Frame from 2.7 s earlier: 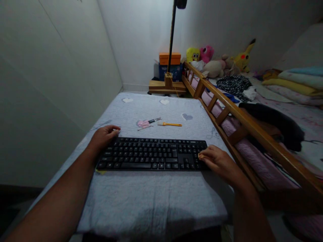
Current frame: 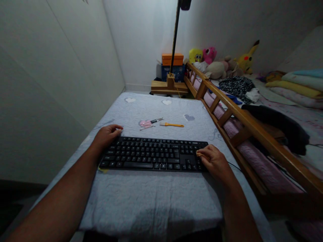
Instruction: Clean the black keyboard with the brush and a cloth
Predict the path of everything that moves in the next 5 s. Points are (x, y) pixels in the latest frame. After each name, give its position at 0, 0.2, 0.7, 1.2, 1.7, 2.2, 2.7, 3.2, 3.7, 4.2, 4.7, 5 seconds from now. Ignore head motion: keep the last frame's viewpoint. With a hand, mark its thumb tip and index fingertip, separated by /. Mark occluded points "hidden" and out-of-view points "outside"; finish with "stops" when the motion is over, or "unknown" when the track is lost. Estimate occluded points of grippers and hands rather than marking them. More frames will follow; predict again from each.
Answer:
small yellow cloth: (199, 154) (204, 154) (211, 155) (201, 157) (213, 158) (198, 162) (209, 162) (204, 163) (205, 162) (216, 162) (203, 168) (213, 168)
right hand: (201, 155)/(196, 155) (207, 155)/(202, 155) (214, 156)/(209, 155) (203, 158)/(198, 158) (215, 159)/(210, 157) (200, 162)/(195, 161) (211, 163)/(206, 162) (206, 164)/(201, 163) (206, 162)/(202, 163) (217, 163)/(213, 162) (205, 169)/(199, 168) (214, 169)/(209, 168)

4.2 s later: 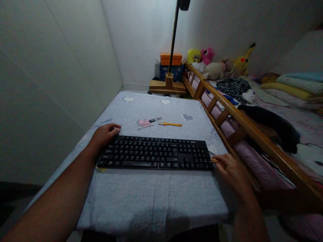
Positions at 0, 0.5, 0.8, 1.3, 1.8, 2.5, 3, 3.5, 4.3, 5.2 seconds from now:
small yellow cloth: (213, 160) (200, 165) (210, 166) (206, 152) (195, 146) (201, 168) (197, 144) (201, 157) (203, 144) (210, 168)
right hand: (214, 161)/(210, 160) (203, 166)/(197, 166) (211, 167)/(206, 166) (208, 153)/(203, 153) (196, 147)/(192, 148) (202, 168)/(198, 173) (198, 144)/(195, 145) (203, 158)/(198, 159) (204, 144)/(200, 145) (211, 167)/(208, 171)

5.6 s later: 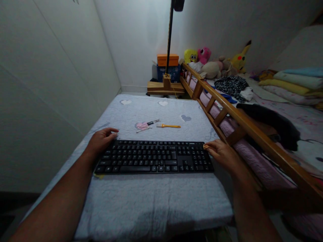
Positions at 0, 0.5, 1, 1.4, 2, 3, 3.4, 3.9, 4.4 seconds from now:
small yellow cloth: (206, 147) (209, 159) (213, 170) (203, 161) (177, 148) (180, 151) (181, 152) (187, 152) (195, 151)
right hand: (206, 147)/(203, 149) (210, 160)/(206, 161) (213, 171)/(209, 174) (204, 161)/(200, 165) (179, 148)/(175, 150) (182, 151)/(178, 152) (183, 152)/(179, 153) (189, 152)/(185, 153) (197, 152)/(193, 152)

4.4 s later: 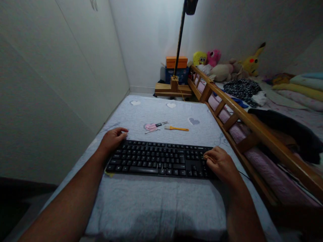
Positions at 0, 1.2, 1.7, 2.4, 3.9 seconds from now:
small yellow cloth: (206, 157) (217, 148) (217, 148) (202, 150) (206, 166)
right hand: (208, 158)/(204, 158) (218, 148)/(215, 151) (217, 148)/(215, 150) (203, 150)/(199, 151) (208, 166)/(204, 168)

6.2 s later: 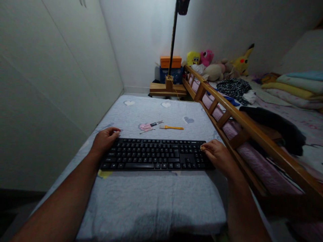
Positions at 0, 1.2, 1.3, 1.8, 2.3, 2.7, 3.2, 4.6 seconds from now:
small yellow cloth: (203, 148) (198, 146) (199, 148) (202, 160) (204, 146) (205, 153) (209, 167) (213, 163)
right hand: (204, 149)/(200, 149) (199, 147)/(196, 147) (199, 148)/(196, 149) (202, 160)/(199, 162) (204, 147)/(201, 148) (206, 153)/(202, 154) (209, 168)/(207, 172) (215, 164)/(210, 164)

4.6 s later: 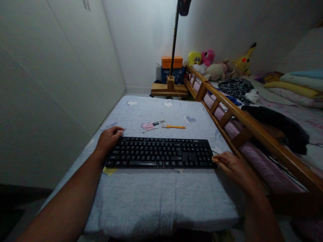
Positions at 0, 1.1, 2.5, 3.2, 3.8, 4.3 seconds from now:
small yellow cloth: (215, 160) (205, 164) (202, 164) (215, 163) (203, 159) (201, 159)
right hand: (217, 161)/(212, 161) (208, 165)/(202, 165) (206, 165)/(200, 165) (218, 165)/(212, 163) (207, 161)/(201, 159) (204, 161)/(198, 159)

